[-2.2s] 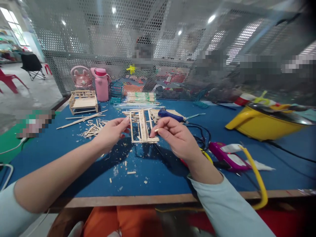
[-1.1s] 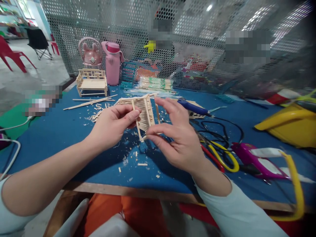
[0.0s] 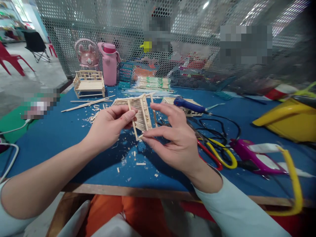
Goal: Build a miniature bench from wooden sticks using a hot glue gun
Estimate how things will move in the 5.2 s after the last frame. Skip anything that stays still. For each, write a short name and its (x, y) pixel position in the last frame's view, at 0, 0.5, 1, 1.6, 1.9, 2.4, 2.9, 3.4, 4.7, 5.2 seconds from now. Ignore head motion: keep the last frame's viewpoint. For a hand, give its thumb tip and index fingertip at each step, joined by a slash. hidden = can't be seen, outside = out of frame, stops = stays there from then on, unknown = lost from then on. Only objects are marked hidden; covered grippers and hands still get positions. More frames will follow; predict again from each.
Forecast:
miniature wooden stick bench: (141, 115) (139, 110) (142, 115) (140, 115) (141, 115) (140, 115) (141, 116) (143, 116) (146, 106) (147, 110)
left hand: (140, 110)/(139, 116) (136, 107)/(133, 113) (134, 113)/(135, 107) (132, 132)/(131, 111) (134, 134)/(132, 113) (134, 132)/(131, 114) (135, 131)/(132, 114) (134, 128)/(130, 112) (135, 120)/(137, 117) (134, 127)/(137, 122)
right hand: (146, 134)/(143, 135) (173, 112)/(171, 124) (142, 139)/(148, 138) (140, 139)/(145, 138) (141, 138)/(147, 139) (140, 139)/(146, 139) (141, 139)/(147, 139) (140, 139)/(145, 138) (137, 138)/(133, 136) (143, 132)/(139, 123)

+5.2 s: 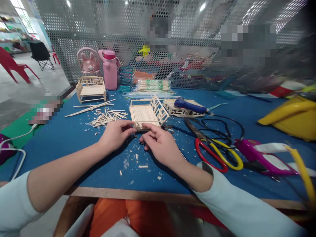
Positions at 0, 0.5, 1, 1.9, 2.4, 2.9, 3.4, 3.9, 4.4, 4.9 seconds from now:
thin wooden stick: hidden hidden hidden hidden hidden hidden hidden (138, 136) (146, 126) (145, 129)
left hand: (135, 130)/(138, 125) (137, 128)/(139, 128) (131, 129)/(133, 123) (104, 114)/(104, 111) (106, 116)/(109, 116) (117, 122)/(116, 125) (117, 112)/(115, 120) (141, 133)/(132, 142) (133, 128)/(135, 120) (140, 131)/(138, 125)
right hand: (144, 135)/(140, 125) (142, 135)/(137, 126) (240, 92)/(251, 101) (179, 106)/(181, 108) (161, 116)/(157, 116) (159, 116)/(155, 114) (161, 117)/(159, 108) (141, 135)/(137, 138) (155, 127)/(154, 131) (151, 128)/(148, 131)

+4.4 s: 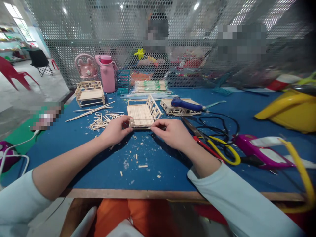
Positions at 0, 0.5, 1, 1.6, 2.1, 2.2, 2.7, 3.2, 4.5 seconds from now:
miniature wooden stick bench: (143, 113) (145, 115) (138, 111) stops
scissors with red and yellow handles: (208, 142) (208, 142) (208, 142) (208, 142) (204, 145) (211, 151) (181, 152) (204, 152) (202, 144)
thin wooden stick: (144, 127) (142, 130) (140, 130) (149, 136) (146, 144) (146, 143) (135, 130) hidden hidden
left hand: (132, 130)/(133, 122) (138, 132)/(136, 127) (130, 129)/(130, 121) (149, 132)/(148, 134) (151, 143)/(146, 146) (151, 141)/(145, 147) (137, 128)/(134, 139) (136, 152)/(137, 149) (119, 126)/(121, 125)
right hand: (153, 127)/(152, 132) (148, 129)/(145, 132) (144, 130)/(145, 133) (151, 138)/(149, 139) (212, 153)/(208, 139) (206, 155)/(204, 140) (172, 153)/(173, 141) (193, 151)/(199, 143) (142, 143)/(142, 145)

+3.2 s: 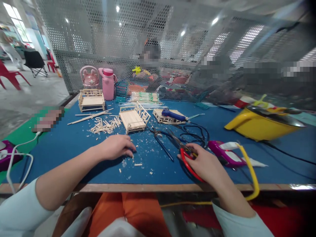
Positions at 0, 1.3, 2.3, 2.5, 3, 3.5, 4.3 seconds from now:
scissors with red and yellow handles: (186, 153) (183, 145) stops
left hand: (133, 152)/(134, 150) (119, 130)/(120, 129) (133, 135)/(136, 133) (134, 134)/(137, 134) (129, 132)/(127, 120) (134, 136)/(140, 135) (132, 133)/(134, 135)
right hand: (179, 153)/(183, 146) (138, 145)/(137, 147) (135, 132)/(135, 136) (135, 133)/(135, 137) (135, 130)/(136, 131) (136, 136)/(136, 129) (133, 135)/(133, 138)

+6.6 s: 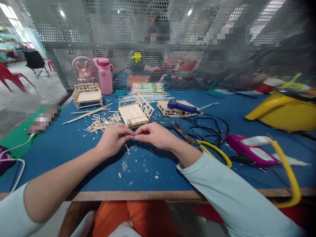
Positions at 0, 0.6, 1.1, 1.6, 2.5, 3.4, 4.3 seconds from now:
small wooden stick piece: (134, 136) (133, 127) (131, 125) (131, 125) (131, 123) (135, 125) (131, 122)
left hand: (132, 136)/(135, 136) (129, 129)/(126, 109) (129, 126)/(127, 110) (129, 126)/(127, 111) (132, 125)/(127, 111) stops
right hand: (133, 137)/(134, 140) (135, 124)/(135, 127) (132, 123)/(133, 126) (133, 123)/(132, 126) (133, 123)/(130, 126) (139, 123)/(137, 127) (134, 122)/(132, 124)

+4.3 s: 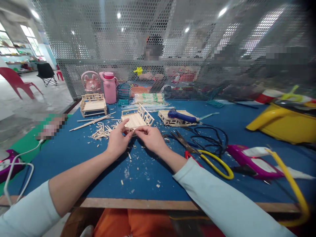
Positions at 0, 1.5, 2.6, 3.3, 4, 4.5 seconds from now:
miniature wooden stick bench: (136, 120) (139, 122) (143, 122) stops
right hand: (136, 131)/(134, 133) (145, 128)/(144, 128) (138, 134)/(132, 132) (137, 135)/(130, 132) stops

